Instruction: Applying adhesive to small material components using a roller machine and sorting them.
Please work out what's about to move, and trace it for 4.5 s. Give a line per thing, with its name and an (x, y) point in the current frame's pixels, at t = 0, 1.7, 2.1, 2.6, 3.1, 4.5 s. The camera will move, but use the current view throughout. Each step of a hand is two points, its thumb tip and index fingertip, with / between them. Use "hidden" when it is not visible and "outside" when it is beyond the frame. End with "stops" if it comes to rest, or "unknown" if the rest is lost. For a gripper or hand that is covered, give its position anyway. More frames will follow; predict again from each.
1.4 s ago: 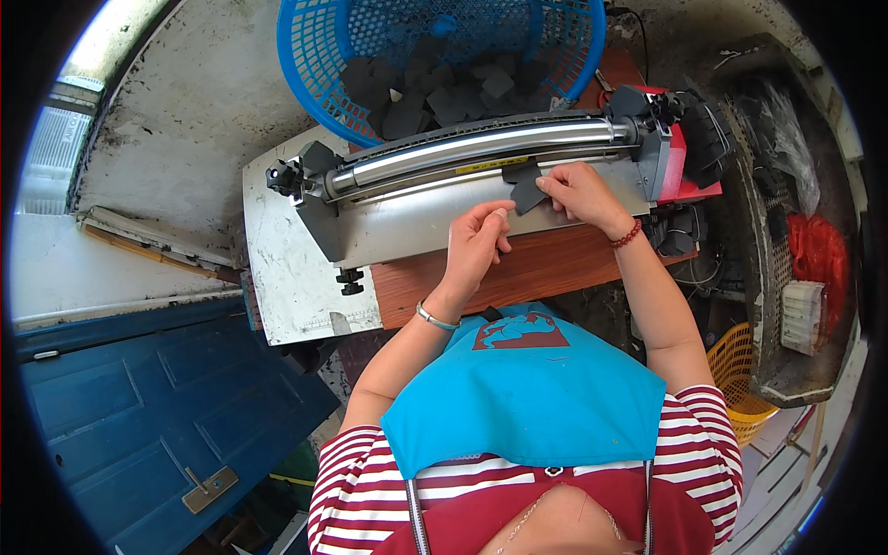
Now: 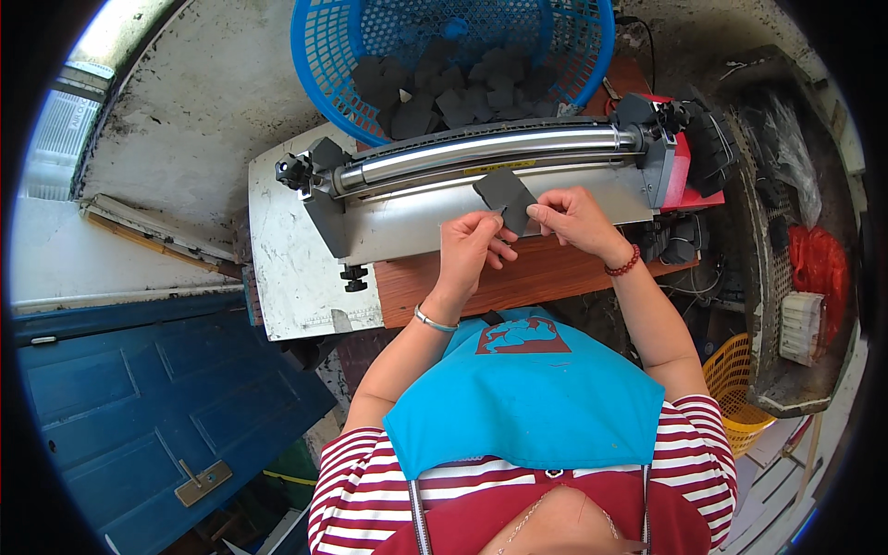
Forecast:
stack of dark grey cut pieces: (679, 247) (679, 247) (673, 244) (681, 247) (669, 259) (584, 279)
white tie string: hidden (685, 242) (680, 240) (682, 244) (668, 268) (588, 287)
left hand: (495, 217)/(507, 223) (524, 254)/(535, 255) (541, 277)/(550, 275) (549, 280)/(556, 278) (585, 289)/(589, 274) (587, 299)/(596, 254)
right hand: (531, 207)/(537, 225) (675, 246)/(686, 238) (651, 253)/(672, 239) (672, 254)/(692, 246) (688, 286)/(690, 264) (623, 299)/(626, 292)

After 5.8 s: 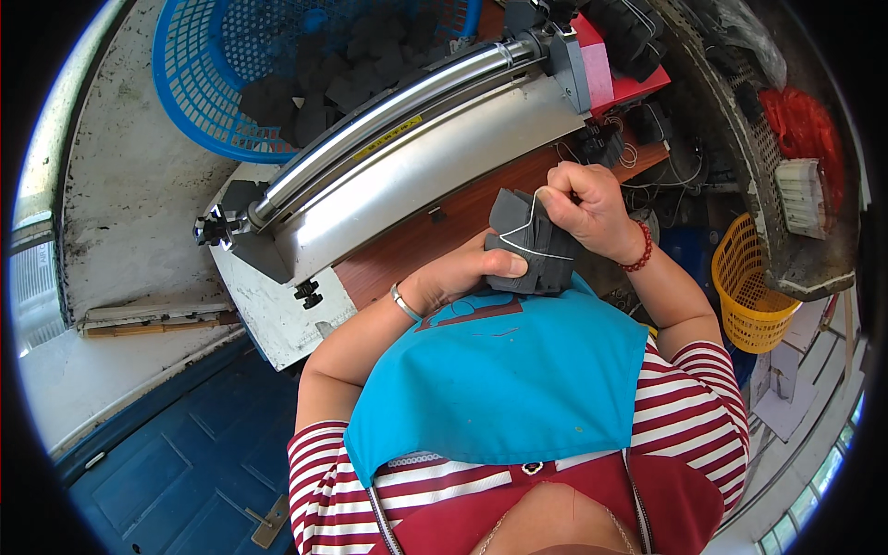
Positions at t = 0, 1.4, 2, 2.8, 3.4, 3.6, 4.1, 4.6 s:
stack of dark grey cut pieces: (530, 243) (533, 244) (527, 236) (510, 223) (498, 204) stops
white tie string: (527, 236) (540, 230) (549, 204) (638, 130) hidden hidden hidden hidden
left hand: (520, 267)/(546, 243) (536, 287)/(548, 243) (523, 260)/(537, 236) (513, 229)/(523, 225) (513, 210)/(514, 211) (510, 203)/(512, 206) (507, 210)/(486, 210) (510, 213)/(477, 208)
right hand: (538, 195)/(562, 204) (542, 192)/(538, 191) (555, 194)/(554, 198) (641, 137)/(644, 134) (523, 222)/(524, 205) (517, 224)/(520, 199) stops

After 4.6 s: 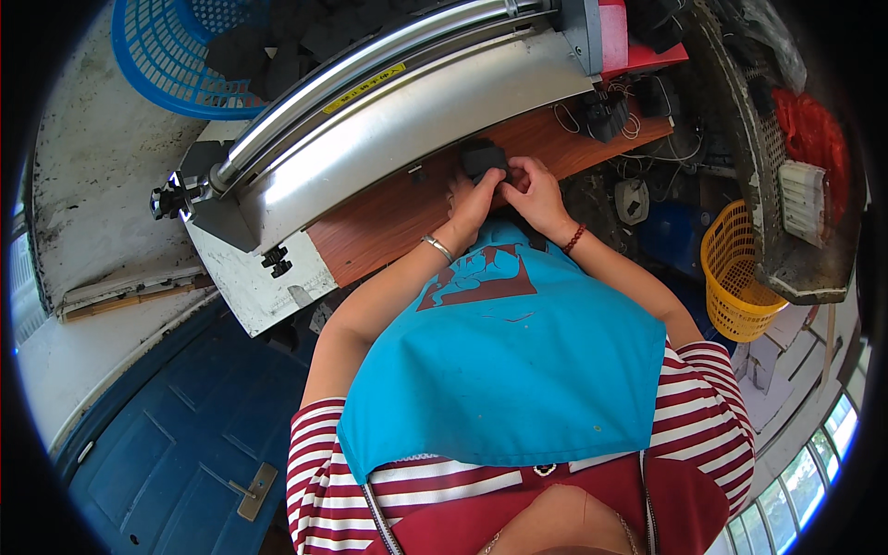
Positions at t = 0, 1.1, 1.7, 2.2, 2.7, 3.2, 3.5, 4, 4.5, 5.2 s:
stack of dark grey cut pieces: (483, 162) (478, 161) (506, 159) (510, 158) (497, 185) (487, 188) (490, 157) (469, 150) (436, 133) (411, 139)
small stack of dark grey cut pieces: hidden hidden (470, 159) (473, 179) stops
left hand: (500, 174)/(463, 166) (486, 178)/(480, 175) (485, 179)/(480, 171) (487, 162)/(502, 152) (477, 191)/(478, 167) (477, 169)/(485, 150) (484, 163)/(457, 151) (475, 145)/(479, 124) (435, 126)/(429, 103) (407, 142)/(397, 117)
right hand: (500, 189)/(509, 166) (496, 187)/(499, 171) (523, 164)/(523, 162) (531, 159)/(528, 163) (528, 180)/(516, 174) (517, 183)/(491, 176) (494, 172)/(486, 153) (493, 152)/(480, 158) (480, 147)/(484, 129) (458, 147)/(463, 144)

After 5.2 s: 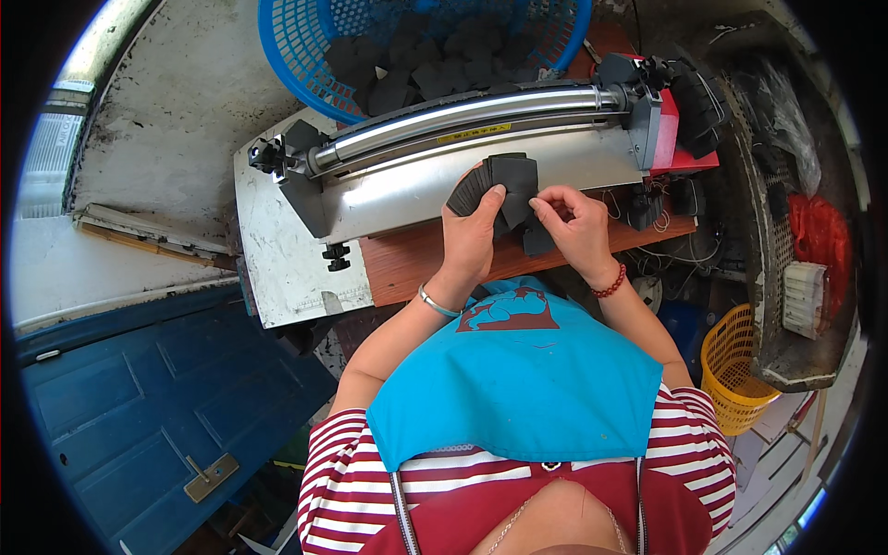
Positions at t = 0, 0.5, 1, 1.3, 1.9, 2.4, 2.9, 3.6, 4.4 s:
stack of dark grey cut pieces: (499, 187) (494, 189) (476, 189) (464, 190) (455, 192) (446, 188) (449, 189) (451, 188) (448, 180)
dark grey cut piece: hidden hidden (516, 180) (522, 162) hidden hidden hidden hidden hidden
left hand: (498, 188)/(492, 166) (493, 193)/(490, 173) (477, 189)/(479, 176) (463, 191)/(462, 175) (451, 190)/(452, 177) (446, 190)/(444, 174) (449, 194)/(448, 173) (450, 192)/(449, 174) (449, 181)/(446, 162)
right hand: (534, 204)/(538, 203) (527, 205)/(528, 204) (536, 186)/(534, 191) (536, 159)/(547, 169) (509, 176)/(518, 180) (489, 199)/(492, 198) (488, 203)/(490, 172) (490, 191)/(495, 194) (495, 165)/(507, 187)

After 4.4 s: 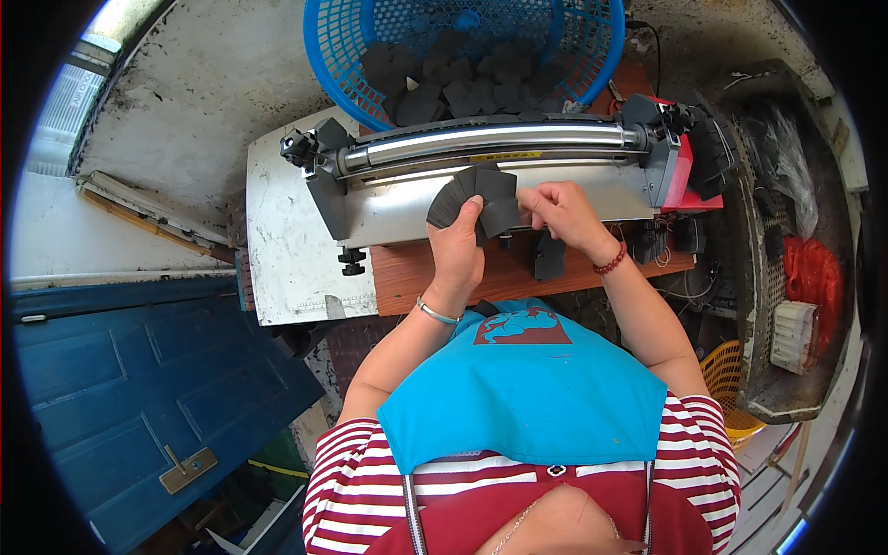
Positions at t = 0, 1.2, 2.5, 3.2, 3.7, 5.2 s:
dark grey cut piece: hidden hidden hidden (520, 198) (528, 163) hidden
right hand: (522, 190)/(528, 212) (520, 207)/(527, 222) (525, 203)/(533, 223) (541, 202)/(547, 223) (534, 180)/(541, 202) (541, 191)/(548, 210)

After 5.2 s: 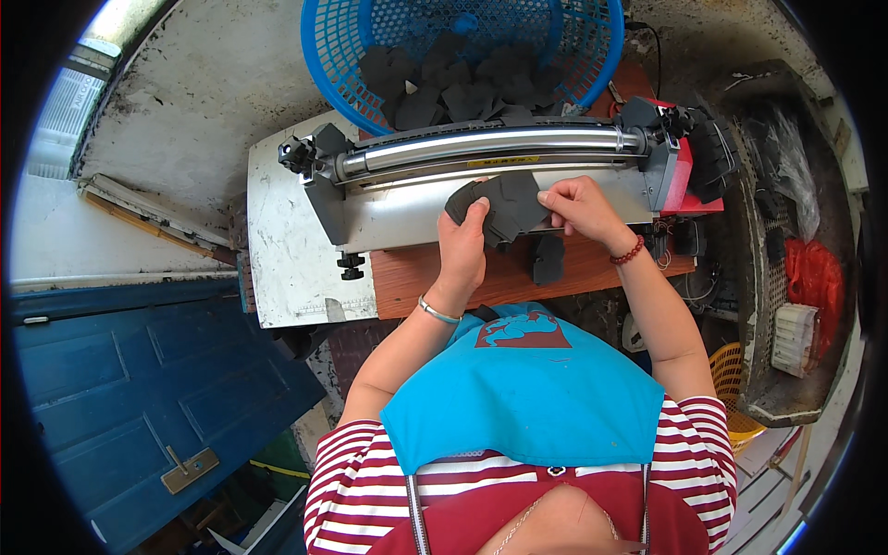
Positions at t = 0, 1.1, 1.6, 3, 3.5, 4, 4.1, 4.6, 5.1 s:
dark grey cut piece: hidden hidden hidden (527, 204) (546, 197) hidden hidden hidden hidden
dark grey cut piece: hidden hidden hidden hidden hidden hidden hidden (512, 203) (538, 174)
left hand: (484, 201)/(489, 184) (493, 194)/(497, 176) (504, 193)/(513, 181) (500, 198)/(494, 193) (491, 196)/(480, 193) (487, 194)/(481, 192) (493, 194)/(486, 193) (487, 197)/(488, 195) (491, 197)/(484, 202)
right hand: (539, 195)/(546, 215) (528, 194)/(538, 214) (520, 200)/(523, 213) (548, 212)/(554, 232) (557, 193)/(566, 218) (552, 188)/(568, 212) (546, 180)/(559, 205) (530, 199)/(540, 226) (544, 180)/(555, 206)

